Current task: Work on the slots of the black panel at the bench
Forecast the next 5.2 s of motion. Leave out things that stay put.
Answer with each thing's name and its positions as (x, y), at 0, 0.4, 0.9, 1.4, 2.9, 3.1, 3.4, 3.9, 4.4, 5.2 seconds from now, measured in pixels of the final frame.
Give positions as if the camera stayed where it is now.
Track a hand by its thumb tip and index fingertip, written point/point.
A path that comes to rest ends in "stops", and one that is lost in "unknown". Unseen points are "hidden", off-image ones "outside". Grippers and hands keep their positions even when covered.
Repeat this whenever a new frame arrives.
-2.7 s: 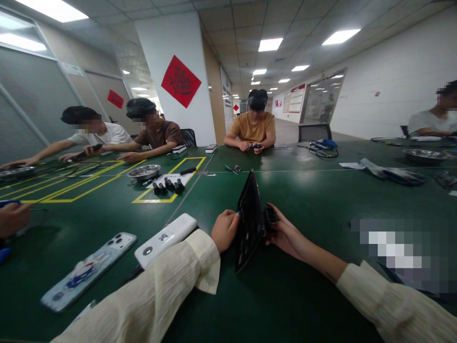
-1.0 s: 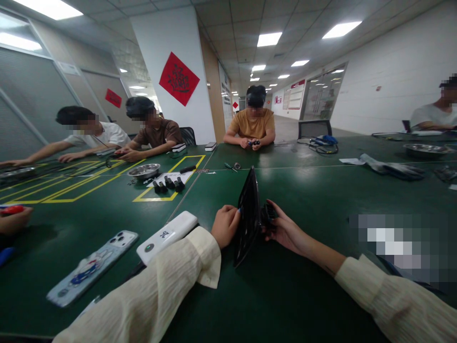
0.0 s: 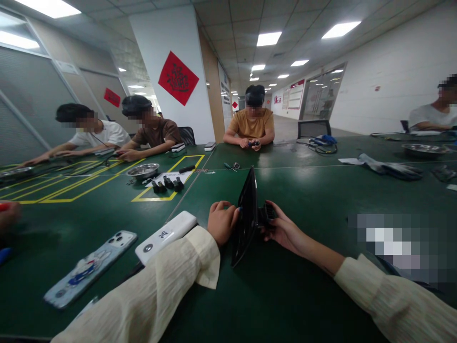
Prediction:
left hand: (239, 211)/(238, 216) (234, 208)/(236, 209) (240, 212)/(241, 215) (241, 211)/(241, 220) (238, 213)/(240, 226) (238, 213)/(240, 224) (238, 211)/(240, 222) (237, 212)/(240, 227) stops

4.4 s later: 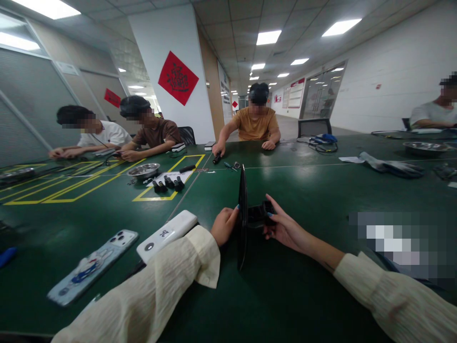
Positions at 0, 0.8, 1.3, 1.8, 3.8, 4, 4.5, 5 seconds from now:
glossy black plastic panel: (243, 216) (246, 217) (247, 217) (248, 218) (242, 220) (244, 224) (243, 227) (238, 224)
left hand: (238, 210)/(240, 224) (236, 209)/(238, 226) (240, 213)/(239, 224) (239, 211)/(241, 221) (222, 205)/(226, 201) (207, 195)/(208, 187) (211, 192)/(211, 186) (214, 193)/(219, 197)
right hand: (270, 216)/(268, 197) (269, 216)/(268, 197) (269, 217)/(267, 197) (269, 217)/(267, 198) (260, 211)/(269, 188) (259, 208)/(267, 185) (244, 213)/(247, 184) (225, 262)/(214, 226)

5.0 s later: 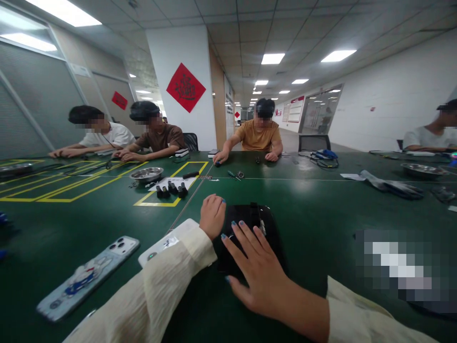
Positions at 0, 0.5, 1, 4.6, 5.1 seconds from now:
glossy black plastic panel: (250, 238) (250, 240) (258, 224) hidden hidden
left hand: (223, 203)/(227, 207) (226, 208)/(228, 214) (219, 208)/(223, 211) (229, 225)/(236, 221) (225, 219)/(228, 211)
right hand: (236, 278)/(226, 239) (224, 278)/(229, 237) (239, 252)/(235, 224) unknown

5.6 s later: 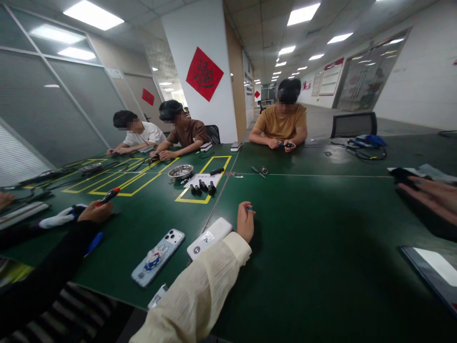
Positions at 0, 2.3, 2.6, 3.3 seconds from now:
glossy black plastic panel: hidden hidden (436, 171) (286, 218)
left hand: (249, 210)/(249, 204) (248, 220)/(252, 212) (252, 217)/(253, 212) (253, 216)/(249, 208)

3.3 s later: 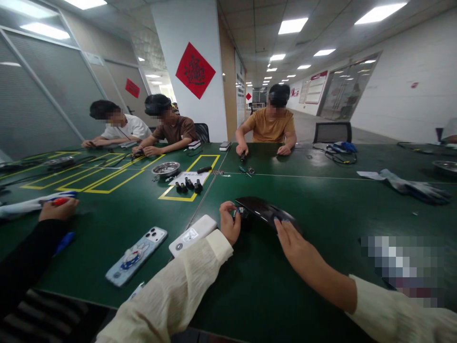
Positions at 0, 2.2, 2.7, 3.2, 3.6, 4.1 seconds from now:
glossy black plastic panel: (268, 214) (260, 224) stops
small black block with metal top: (236, 212) (227, 209) stops
left hand: (237, 214)/(234, 206) (229, 214)/(227, 203) stops

